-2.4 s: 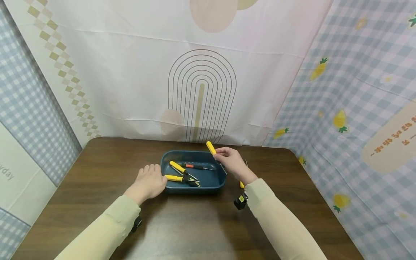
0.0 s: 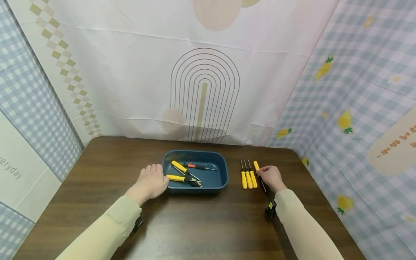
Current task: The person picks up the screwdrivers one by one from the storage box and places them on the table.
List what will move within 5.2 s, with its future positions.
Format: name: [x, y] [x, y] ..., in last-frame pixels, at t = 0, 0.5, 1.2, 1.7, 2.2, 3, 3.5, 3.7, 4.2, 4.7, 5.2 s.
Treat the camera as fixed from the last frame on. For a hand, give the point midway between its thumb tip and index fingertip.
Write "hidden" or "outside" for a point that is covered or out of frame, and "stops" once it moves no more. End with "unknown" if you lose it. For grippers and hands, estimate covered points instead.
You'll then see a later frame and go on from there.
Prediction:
right hand: [259, 172] [259, 173] [258, 172] [258, 170] [258, 170] [258, 170] [258, 170] [257, 170] [251, 156] [234, 152] [211, 154]

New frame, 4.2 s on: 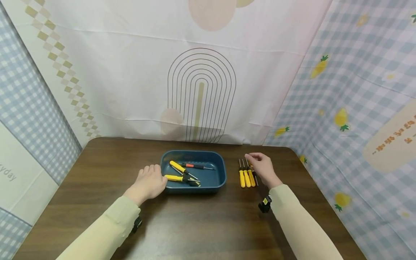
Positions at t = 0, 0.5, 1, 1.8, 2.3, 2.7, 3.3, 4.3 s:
right hand: [249, 155] [232, 151] [209, 153] [200, 161] [199, 165] stops

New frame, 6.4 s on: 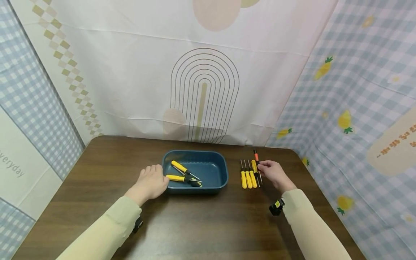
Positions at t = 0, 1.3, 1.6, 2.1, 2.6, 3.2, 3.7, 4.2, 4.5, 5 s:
red and black screwdriver: [258, 164] [260, 172] stops
right hand: [260, 164] [262, 173] [261, 173] [262, 173] [262, 173] [262, 174] [264, 168] [246, 153] [234, 152] [213, 155]

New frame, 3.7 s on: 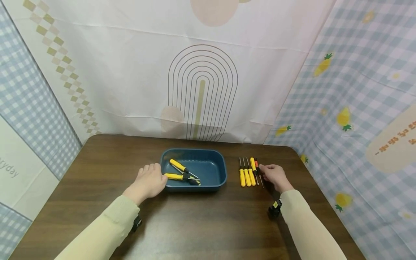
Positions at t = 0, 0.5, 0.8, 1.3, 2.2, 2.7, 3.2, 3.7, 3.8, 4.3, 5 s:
yellow-handled screwdriver: [184, 169] [184, 169] [184, 169] [184, 169] [184, 169] [184, 169] [183, 169] [185, 169] [186, 169] [197, 169] [195, 171]
right hand: [262, 166] [245, 151] [233, 150] [212, 153] [188, 163] [186, 168] [185, 169] [186, 169] [188, 169] [198, 170] [196, 171]

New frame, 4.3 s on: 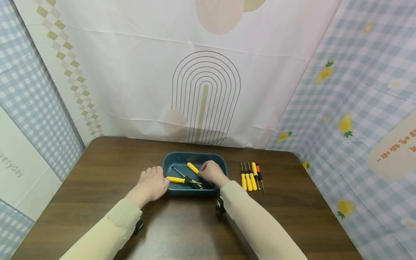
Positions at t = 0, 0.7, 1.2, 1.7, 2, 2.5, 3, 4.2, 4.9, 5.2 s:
yellow-handled screwdriver: [199, 173] [197, 174] [199, 166] [209, 156] [219, 156] [245, 160] [264, 170] [265, 175] stops
right hand: [200, 174] [198, 175] [200, 167] [209, 157] [220, 156] [245, 159] [265, 168] [266, 175] stops

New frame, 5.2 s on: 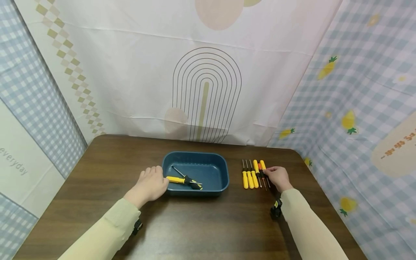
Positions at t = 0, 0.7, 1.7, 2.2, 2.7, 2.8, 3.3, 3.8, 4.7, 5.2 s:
black screwdriver with yellow markings: [188, 179] [188, 179] [188, 179] [188, 179] [188, 179] [188, 179] [186, 181] [188, 181] [198, 171] [205, 165]
right hand: [266, 171] [263, 160] [231, 153] [210, 159] [195, 172] [193, 174] [190, 180] [191, 181] [200, 173] [207, 166]

